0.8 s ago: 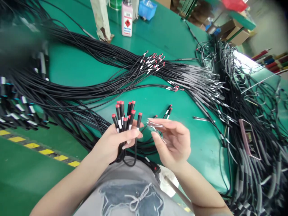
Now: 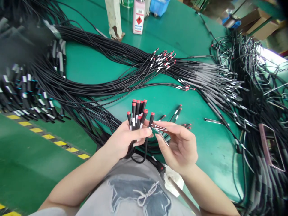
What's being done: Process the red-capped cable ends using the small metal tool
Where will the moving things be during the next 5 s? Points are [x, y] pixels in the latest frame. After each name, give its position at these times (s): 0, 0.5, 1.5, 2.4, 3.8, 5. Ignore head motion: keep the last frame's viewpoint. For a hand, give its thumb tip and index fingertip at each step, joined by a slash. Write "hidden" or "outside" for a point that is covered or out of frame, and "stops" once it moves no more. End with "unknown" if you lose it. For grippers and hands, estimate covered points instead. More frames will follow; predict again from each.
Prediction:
bunch of red-capped black cables: [138, 119] [139, 119] [140, 119] [138, 119] [140, 120] [144, 122]
small metal nail clipper: [159, 130] [180, 123] [171, 120] [160, 127] [161, 128] [175, 122]
left hand: [155, 131]/[150, 128] [156, 128]/[156, 127] [156, 129]/[153, 130] [154, 127]/[152, 135] [157, 131]/[151, 130] [161, 137]/[156, 134]
right hand: [157, 138]/[167, 128] [175, 128]/[188, 115] [168, 126]/[178, 110] [158, 136]/[169, 125] [160, 135]/[170, 125] [172, 121]/[165, 115]

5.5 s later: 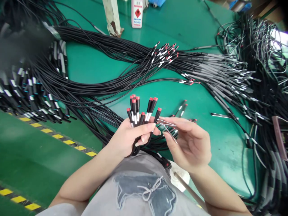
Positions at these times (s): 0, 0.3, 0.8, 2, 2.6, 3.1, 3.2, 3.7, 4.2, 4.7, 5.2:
bunch of red-capped black cables: [142, 115] [142, 115] [142, 115] [146, 122] [147, 122] [142, 118] [143, 117] [144, 118] [142, 118] [143, 121] [143, 123]
small metal nail clipper: [166, 125] [164, 126] [165, 128] [181, 117] [180, 114] [171, 123] [169, 124] [167, 125] [167, 124] [173, 123] [180, 115]
left hand: [158, 125]/[155, 124] [159, 125]/[155, 124] [162, 131]/[154, 126] [161, 131]/[163, 134] [167, 136]/[164, 131] [160, 125]/[156, 122] [161, 126]/[157, 122] [161, 126]/[158, 125] [158, 125]/[158, 131] [160, 125]/[161, 130] [164, 129]/[164, 129]
right hand: [164, 135]/[177, 123] [164, 135]/[169, 127] [163, 136]/[171, 127] [174, 116]/[168, 120] [174, 117]/[167, 121] [167, 133]/[183, 122] [165, 134]/[180, 123] [166, 131]/[173, 124] [164, 133]/[177, 122] [171, 128]/[182, 114] [171, 119]/[166, 127]

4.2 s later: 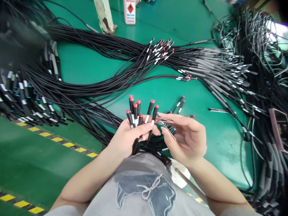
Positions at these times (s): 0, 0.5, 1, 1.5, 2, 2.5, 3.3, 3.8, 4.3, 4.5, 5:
bunch of red-capped black cables: [139, 117] [140, 120] [140, 122] [136, 118] [135, 117] [141, 116] [141, 116] [144, 117] [145, 119] [142, 117] [140, 116]
small metal nail clipper: [164, 122] [170, 121] [177, 112] [183, 113] [164, 123] [166, 123] [161, 123] [170, 121] [177, 114] [171, 118] [165, 123]
left hand: [155, 124]/[155, 130] [157, 124]/[158, 128] [161, 127]/[162, 127] [157, 123]/[158, 121] [156, 122]/[158, 120] [159, 127]/[153, 119] [161, 126]/[149, 120] [162, 125]/[158, 122] [162, 127]/[159, 124] [159, 124]/[156, 122] [159, 125]/[153, 122]
right hand: [162, 131]/[174, 119] [169, 125]/[178, 112] [168, 117]/[164, 125] [179, 120]/[199, 103] [162, 131]/[172, 123] [163, 131]/[176, 123] [159, 131]/[163, 126] [166, 125]/[175, 118] [172, 119]/[188, 106] [168, 127]/[187, 115] [162, 131]/[168, 124]

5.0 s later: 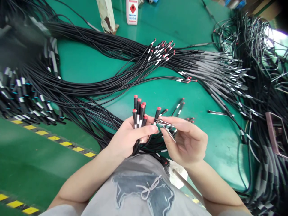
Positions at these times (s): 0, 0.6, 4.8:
bunch of red-capped black cables: [140, 117] [156, 121] [142, 121]
small metal nail clipper: [166, 125] [181, 112] hidden
left hand: [160, 127]/[153, 124] [170, 134]/[162, 135] [158, 133]/[156, 128]
right hand: [162, 132]/[169, 126] [163, 122]/[165, 126] unknown

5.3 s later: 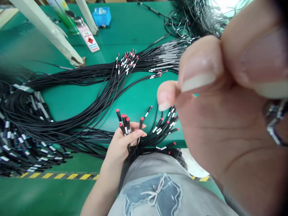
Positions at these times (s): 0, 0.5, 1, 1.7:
bunch of red-capped black cables: [127, 127] [121, 125] [121, 122] [122, 121]
small metal nail clipper: hidden hidden [146, 105] [139, 121]
left hand: [144, 130]/[142, 128] [139, 126]/[138, 123] [134, 124]/[135, 120] [134, 123]/[133, 122]

